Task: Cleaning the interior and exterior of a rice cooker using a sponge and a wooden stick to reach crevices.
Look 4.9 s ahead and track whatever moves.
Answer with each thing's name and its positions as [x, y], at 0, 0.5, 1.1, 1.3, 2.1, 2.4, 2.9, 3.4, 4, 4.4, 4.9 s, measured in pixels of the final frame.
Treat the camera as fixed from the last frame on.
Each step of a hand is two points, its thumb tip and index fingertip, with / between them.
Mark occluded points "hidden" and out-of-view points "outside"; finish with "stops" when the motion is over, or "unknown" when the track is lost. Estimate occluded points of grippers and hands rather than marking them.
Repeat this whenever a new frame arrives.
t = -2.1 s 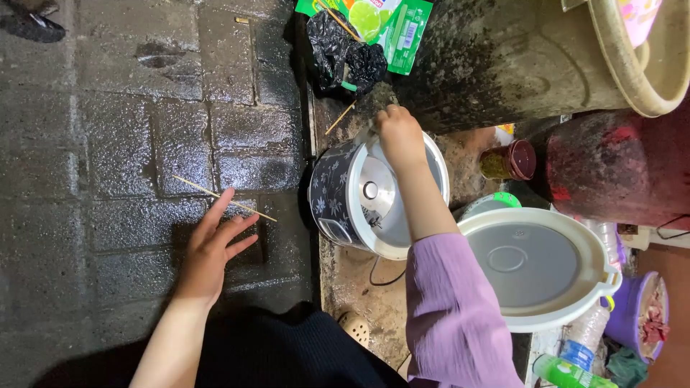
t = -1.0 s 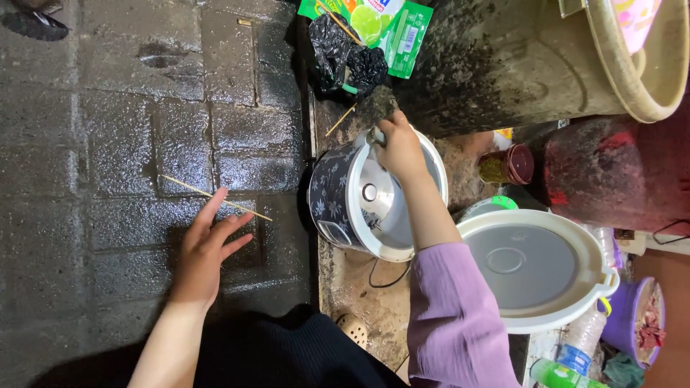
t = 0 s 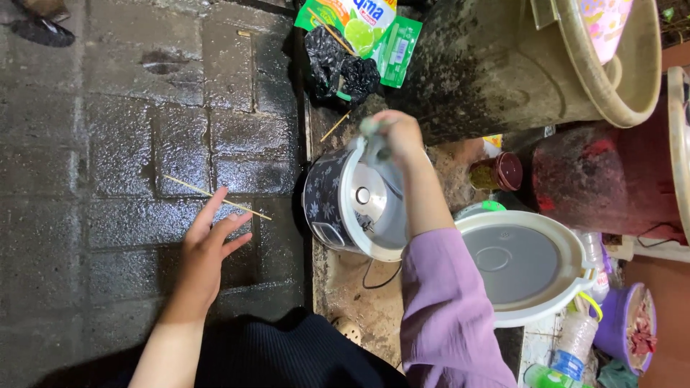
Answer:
green and grey sponge: [374, 138] [367, 158] [367, 166] [365, 174] [373, 179] [365, 161] [367, 140] [360, 151] [382, 128] [391, 128] [391, 130]
left hand: [238, 213]/[225, 187] [240, 209]/[230, 183] [233, 208]/[222, 183] [234, 210]/[224, 184] [226, 214]/[219, 186] [215, 214]/[207, 188] [237, 213]/[226, 189] [234, 211]/[220, 188] [227, 214]/[215, 190] [228, 212]/[216, 188] [229, 210]/[220, 186]
right hand: [378, 135]/[365, 124] [373, 163]/[366, 149] [374, 173]/[368, 156] [363, 176]/[361, 159] [373, 159]/[381, 159] [363, 151]/[366, 154] [360, 141]/[375, 154] [356, 146]/[358, 143] [382, 140]/[378, 133] [402, 136]/[386, 119] [392, 134]/[400, 117]

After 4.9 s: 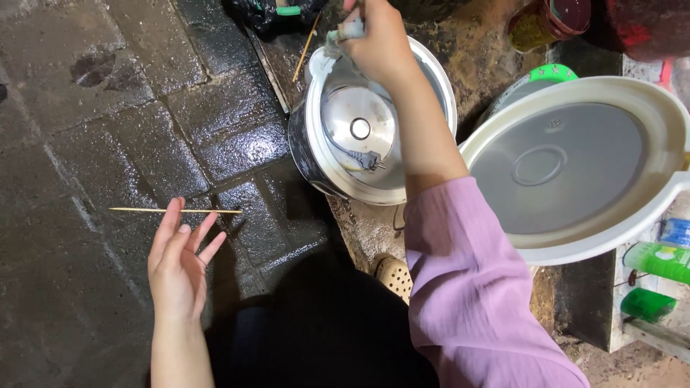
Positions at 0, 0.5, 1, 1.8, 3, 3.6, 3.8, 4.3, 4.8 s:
thin wooden skewer: [176, 210] [168, 214] [166, 216] [168, 220] [158, 226] [159, 224] [163, 222] [163, 225] [171, 210]
green and grey sponge: [346, 38] [341, 24] [321, 68] hidden [373, 73] [359, 44] [342, 68] [410, 36] [179, 178]
left hand: [184, 226]/[173, 200] [177, 230]/[166, 203] [174, 233]/[164, 204] [177, 237]/[164, 208] [166, 243]/[152, 215] [172, 241]/[159, 213] [174, 240]/[163, 211] [171, 242]/[163, 213] [140, 235]/[176, 198]
right hand: [351, 43]/[348, 14] [349, 36]/[341, 8] [345, 75]/[314, 59] [337, 67]/[273, 23] [422, 38]/[429, 4] [377, 54]/[355, 24] [367, 55]/[335, 19] [448, 10]/outside [204, 177]/[171, 159]

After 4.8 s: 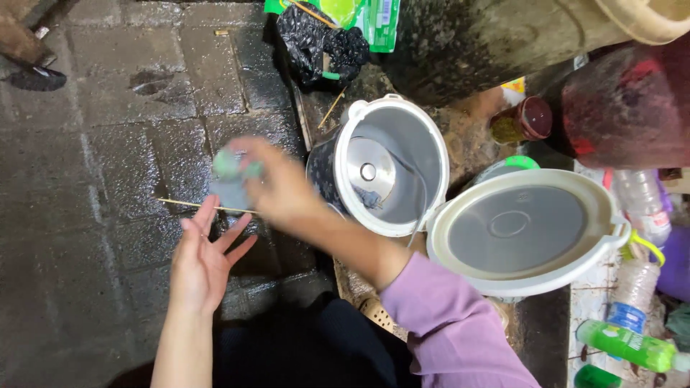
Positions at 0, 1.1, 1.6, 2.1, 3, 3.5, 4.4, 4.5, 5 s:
thin wooden skewer: [209, 206] [219, 212] [224, 214] [240, 216] [415, 127] [490, 117] [469, 93] [464, 91] [448, 82]
green and grey sponge: [233, 178] [242, 227] [247, 229] [262, 234] [306, 264] [299, 259] [292, 254] stops
floral rice cooker with hinged lid: [379, 167] [387, 179] [395, 181] [392, 172] stops
left hand: [184, 220]/[211, 198] [236, 230]/[221, 207] [242, 232]/[229, 208] [258, 240]/[248, 207] [305, 271]/[306, 230] [298, 265]/[299, 226] [290, 257]/[289, 220] stops
right hand: [251, 182]/[232, 162] [562, 255]/[640, 207] [591, 224]/[673, 163] [588, 181]/[670, 147] [418, 132]/[405, 122] [482, 124]/[476, 123] [461, 103]/[456, 106] [460, 102]/[454, 103] [441, 91]/[435, 93]

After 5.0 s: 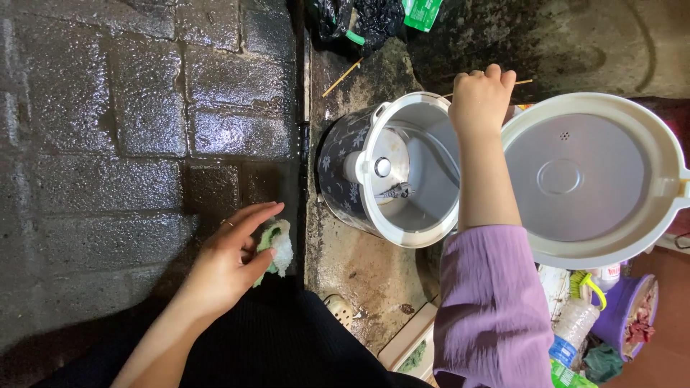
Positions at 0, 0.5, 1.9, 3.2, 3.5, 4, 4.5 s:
thin wooden skewer: [485, 88] [481, 102] [503, 118] [471, 85] [467, 89] [455, 97] [445, 105]
right hand: [474, 97]/[467, 96] [469, 100]/[453, 101] [490, 124]/[478, 115] [456, 96]/[445, 94] [451, 101]/[440, 99] [440, 108]/[424, 100] [432, 115]/[414, 109]

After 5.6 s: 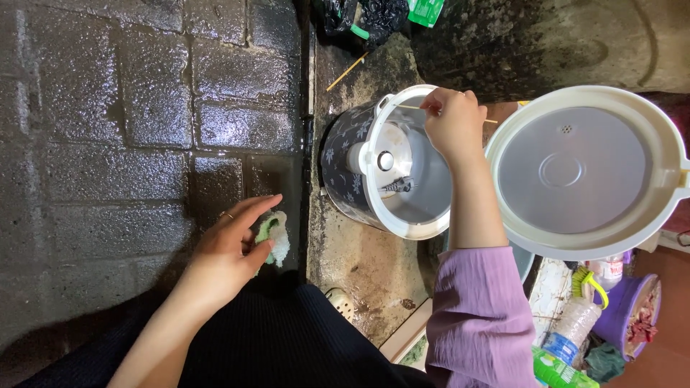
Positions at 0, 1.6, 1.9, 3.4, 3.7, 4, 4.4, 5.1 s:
thin wooden skewer: [444, 113] hidden hidden [398, 138] [402, 138] [389, 112] [373, 80] [267, 161]
green and grey sponge: [273, 238] [270, 233] [269, 234] [272, 231] [273, 231] [271, 230] [272, 228] [268, 252]
left hand: [264, 247]/[280, 198] [263, 240]/[264, 197] [263, 241]/[263, 197] [266, 240]/[267, 197] [267, 241]/[267, 196] [266, 240]/[268, 197] [267, 233]/[268, 192] [282, 216]/[279, 204]

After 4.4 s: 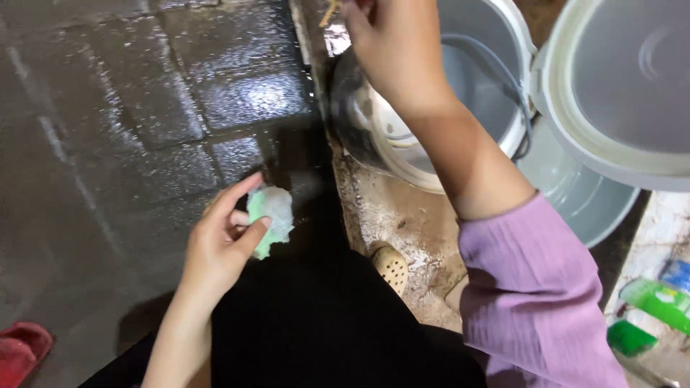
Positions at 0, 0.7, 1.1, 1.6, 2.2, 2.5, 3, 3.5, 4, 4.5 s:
thin wooden skewer: [332, 9] [229, 154] [220, 156] outside [236, 17] [133, 134] [96, 185] [80, 188] stops
green and grey sponge: [270, 218] [271, 243] [273, 247] [254, 251] [234, 257] [236, 242] [240, 248] [526, 51] [503, 31] outside
left hand: [265, 224]/[257, 180] [276, 203]/[273, 190] [274, 211]/[272, 204] [240, 214]/[248, 199] [216, 215]/[219, 200] [195, 199]/[199, 187] [178, 195]/[202, 195] [167, 196]/[193, 194] [163, 196]/[185, 195] [163, 196]/[185, 197]
right hand: [346, 9]/[332, 10] [211, 155]/[214, 141] [203, 164]/[208, 145] outside [241, 32]/[233, 34] [166, 161]/[161, 158] [225, 259]/[226, 178] [533, 24]/[548, 23] [520, 12]/[525, 8] outside

